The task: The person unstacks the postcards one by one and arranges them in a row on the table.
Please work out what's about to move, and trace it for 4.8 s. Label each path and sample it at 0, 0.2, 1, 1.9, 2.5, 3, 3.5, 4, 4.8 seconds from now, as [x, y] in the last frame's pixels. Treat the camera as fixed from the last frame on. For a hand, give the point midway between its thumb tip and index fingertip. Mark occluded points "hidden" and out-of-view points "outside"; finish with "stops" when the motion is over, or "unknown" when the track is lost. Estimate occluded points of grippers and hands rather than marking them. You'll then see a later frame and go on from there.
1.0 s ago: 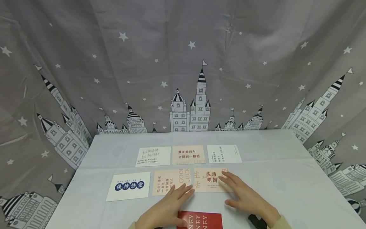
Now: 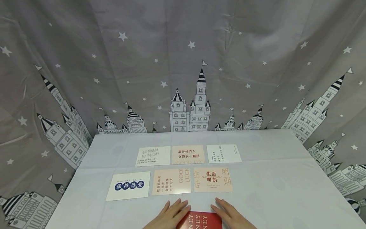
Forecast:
red postcard with MONEY text: [200, 222] [200, 222] [200, 222] [199, 221] [200, 220] [210, 215] [222, 203] [232, 195] [243, 186]
left hand: [185, 221] [184, 221] [186, 223] [187, 224] [190, 215] [201, 216] [207, 204] [214, 195] [226, 187]
right hand: [203, 221] [199, 225] [196, 228] [199, 227] [198, 226] [207, 216] [222, 205] [232, 196] [243, 187]

